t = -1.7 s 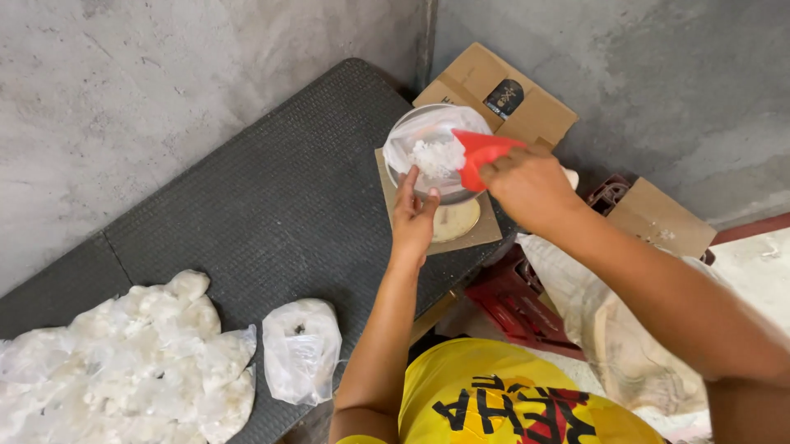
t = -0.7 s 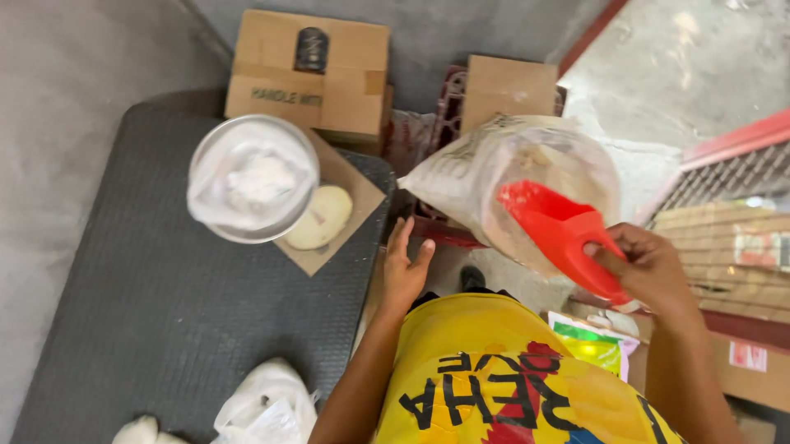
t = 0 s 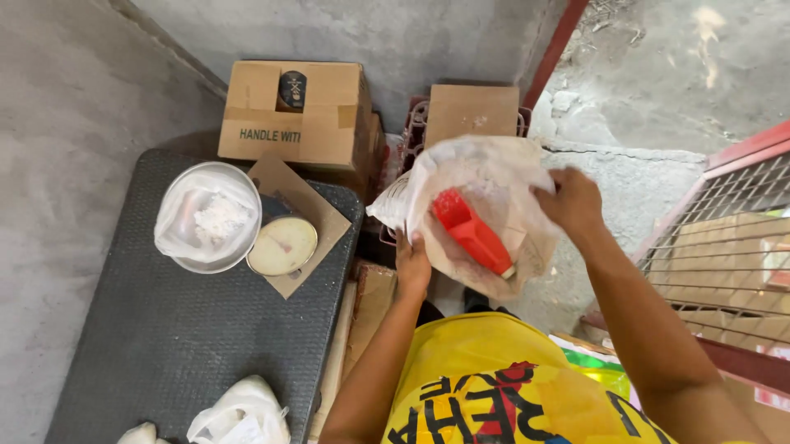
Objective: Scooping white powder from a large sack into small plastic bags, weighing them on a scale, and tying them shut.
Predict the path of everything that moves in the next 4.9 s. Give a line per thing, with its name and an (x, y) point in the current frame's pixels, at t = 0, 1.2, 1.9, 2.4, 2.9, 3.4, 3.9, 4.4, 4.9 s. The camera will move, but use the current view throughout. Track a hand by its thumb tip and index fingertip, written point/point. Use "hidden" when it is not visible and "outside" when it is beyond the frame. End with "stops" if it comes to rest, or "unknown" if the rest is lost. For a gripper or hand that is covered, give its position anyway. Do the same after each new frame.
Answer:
red plastic scoop: (473, 233) (452, 213) (494, 195) (492, 220) (481, 206) (482, 212) (488, 228) (492, 252) (303, 241)
large white sack: (475, 210) (488, 210) (493, 221) (499, 220) (474, 223) (474, 226) (475, 218) (473, 206) (473, 206)
left hand: (416, 233)/(398, 227) (400, 230)/(398, 212) (417, 236)/(416, 220) (421, 238)/(411, 218) (407, 243)/(406, 229) (428, 254)/(422, 241) (441, 259)/(413, 241) (394, 251)/(371, 232) (185, 287)/(161, 274)
right hand: (530, 190)/(543, 177) (466, 233)/(465, 205) (490, 218)/(490, 210) (497, 232)/(507, 224) (488, 223)/(492, 218) (494, 224)/(497, 218) (507, 247)/(514, 238) (526, 274)/(532, 258) (324, 249)/(326, 233)

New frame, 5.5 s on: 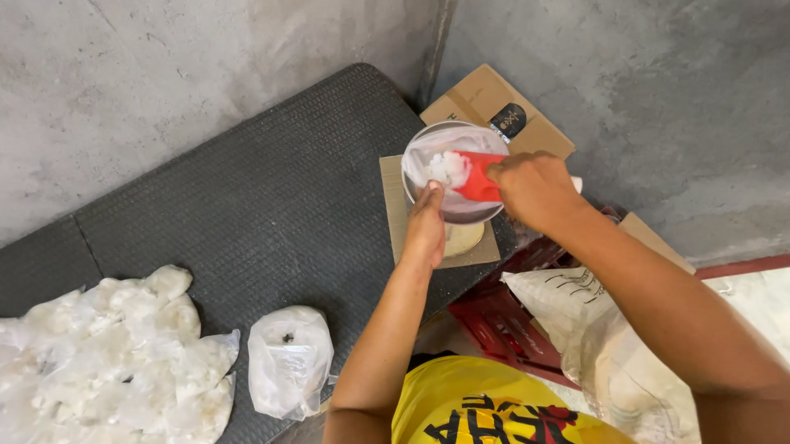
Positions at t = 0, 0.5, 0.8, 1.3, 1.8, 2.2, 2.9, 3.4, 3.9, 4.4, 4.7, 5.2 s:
red plastic scoop: (481, 176) (498, 161) (513, 174) (617, 303) outside (693, 429) (662, 371) (657, 348) (663, 363) outside outside (648, 279)
large white sack: (611, 352) (611, 352) (611, 352) (611, 352) (611, 352) (611, 352) (631, 352) (633, 358) (633, 356) (638, 352) stops
left hand: (434, 185)/(432, 183) (440, 184)/(445, 180) (430, 190)/(437, 183) (534, 300)/(522, 271) (671, 439)/(651, 396) (679, 424)/(667, 380) (673, 393)/(670, 358) (668, 387)/(658, 355) (675, 393)/(661, 358) (672, 419)/(648, 372) (638, 400)/(613, 353) (493, 244)/(469, 213)
right hand: (506, 187)/(501, 180) (520, 174)/(511, 170) (541, 199)/(543, 188) (638, 325)/(643, 327) outside outside (668, 391)/(665, 388) (657, 364)/(656, 373) (671, 392)/(676, 390) outside outside (686, 313)/(697, 297)

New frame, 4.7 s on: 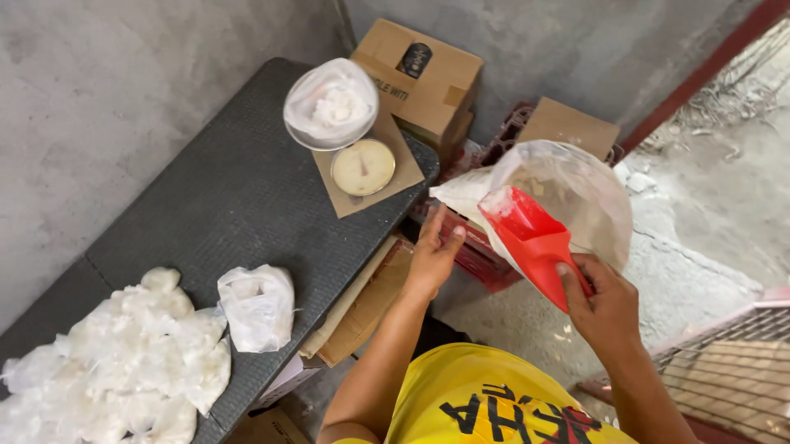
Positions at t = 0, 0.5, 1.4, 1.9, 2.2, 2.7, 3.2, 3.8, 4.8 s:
red plastic scoop: (533, 242) (397, 121) (308, 67) (489, 174) (596, 263) (600, 252) (539, 235) (516, 207) (577, 244)
large white sack: (553, 207) (553, 207) (553, 207) (553, 207) (537, 205) (539, 203) (535, 215) (552, 221) (539, 220)
left hand: (461, 229)/(444, 203) (305, 149)/(292, 135) (285, 130)/(293, 123) (409, 165)/(406, 152) (504, 214)/(463, 189) (490, 191)/(474, 167) (492, 206)/(478, 183) (510, 195)/(502, 170) (496, 214)/(475, 190)
right hand: (565, 267)/(572, 258) (424, 134)/(434, 120) (329, 76)/(332, 65) (516, 183)/(521, 184) (622, 275)/(623, 276) (615, 264)/(629, 254) (544, 245)/(556, 242) (517, 220)/(526, 223) (598, 274)/(613, 275)

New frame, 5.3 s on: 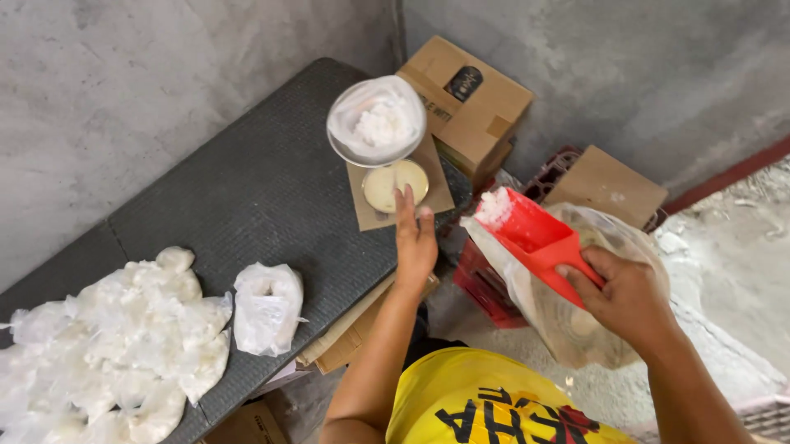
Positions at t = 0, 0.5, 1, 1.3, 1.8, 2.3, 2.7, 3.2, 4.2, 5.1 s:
red plastic scoop: (536, 241) (392, 115) (385, 94) (407, 108) (548, 220) (599, 332) (593, 314) (591, 273) (572, 270) (590, 309)
large white sack: (583, 290) (583, 290) (583, 290) (583, 290) (583, 290) (583, 290) (576, 275) (570, 276) (569, 274) (574, 271)
left hand: (427, 210)/(408, 186) (336, 145)/(334, 134) (330, 138)/(336, 130) (336, 142)/(338, 131) (494, 208)/(492, 185) (534, 285)/(514, 255) (557, 303)/(536, 267) (561, 304)/(556, 276) (560, 277)/(562, 261) (513, 249)/(511, 231)
right hand: (565, 273)/(581, 272) (401, 134)/(408, 123) (403, 109)/(409, 102) (425, 126)/(440, 117) (567, 250)/(570, 256) (619, 350)/(614, 352) (597, 321)/(590, 332) (592, 278)/(594, 292) (579, 278)/(581, 287) (630, 339)/(627, 336)

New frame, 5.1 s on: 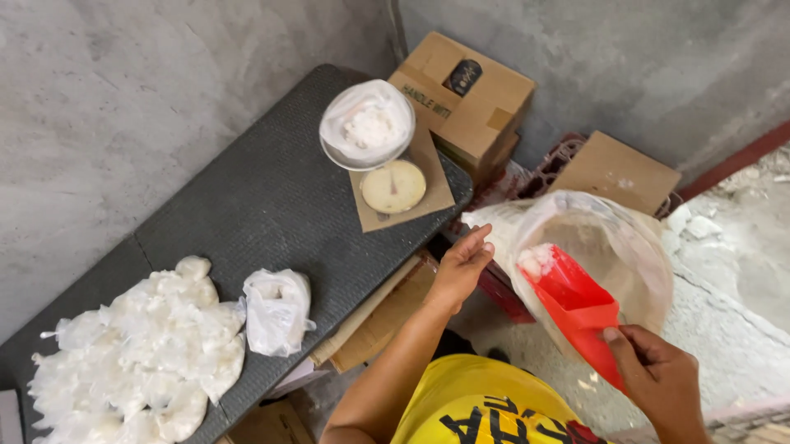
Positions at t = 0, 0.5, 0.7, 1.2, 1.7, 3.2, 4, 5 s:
red plastic scoop: (574, 306) (410, 169) (356, 116) (336, 113) (422, 160) (585, 291) (567, 223) (497, 248)
large white sack: (583, 261) (583, 261) (583, 261) (583, 261) (583, 261) (565, 269) (575, 239) (559, 238)
left hand: (492, 247)/(491, 229) (337, 157)/(336, 146) (325, 142)/(328, 139) (324, 137)/(338, 138) (369, 169)/(374, 154) (526, 218)/(527, 201) (512, 202)/(510, 180) (418, 209)/(410, 191)
right hand: (615, 336)/(613, 332) (435, 173)/(446, 176) (359, 131)/(381, 130) (343, 125)/(359, 120) (446, 164)/(445, 175) (579, 306)/(592, 313) (570, 240)/(579, 246) (523, 266)/(531, 260)

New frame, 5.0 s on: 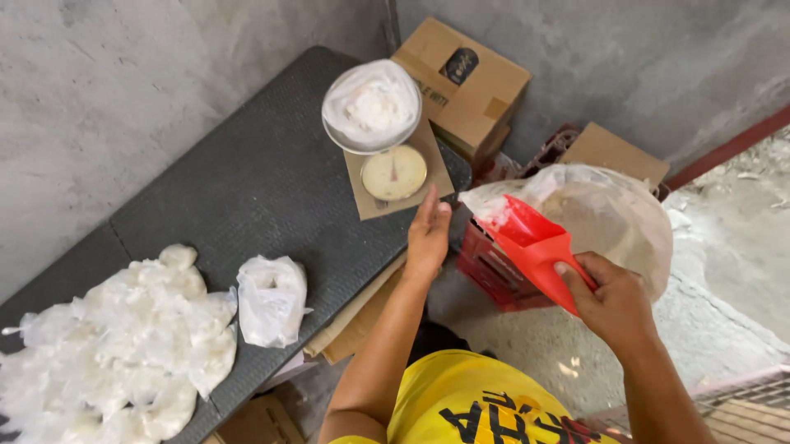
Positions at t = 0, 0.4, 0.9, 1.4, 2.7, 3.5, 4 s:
red plastic scoop: (535, 248) (408, 121) (365, 88) (493, 167) (595, 282) (600, 253) (647, 275)
left hand: (446, 206)/(435, 186) (344, 160)/(340, 146) (319, 156)/(320, 142) (441, 188)/(442, 174) (575, 256)/(561, 233) (579, 257)/(565, 233) (574, 241)/(555, 219)
right hand: (564, 267)/(570, 260) (422, 132)/(439, 131) (381, 110)/(393, 103) (522, 182)/(521, 186) (610, 294)/(609, 297) (618, 269)/(616, 271) (697, 301)/(690, 298)

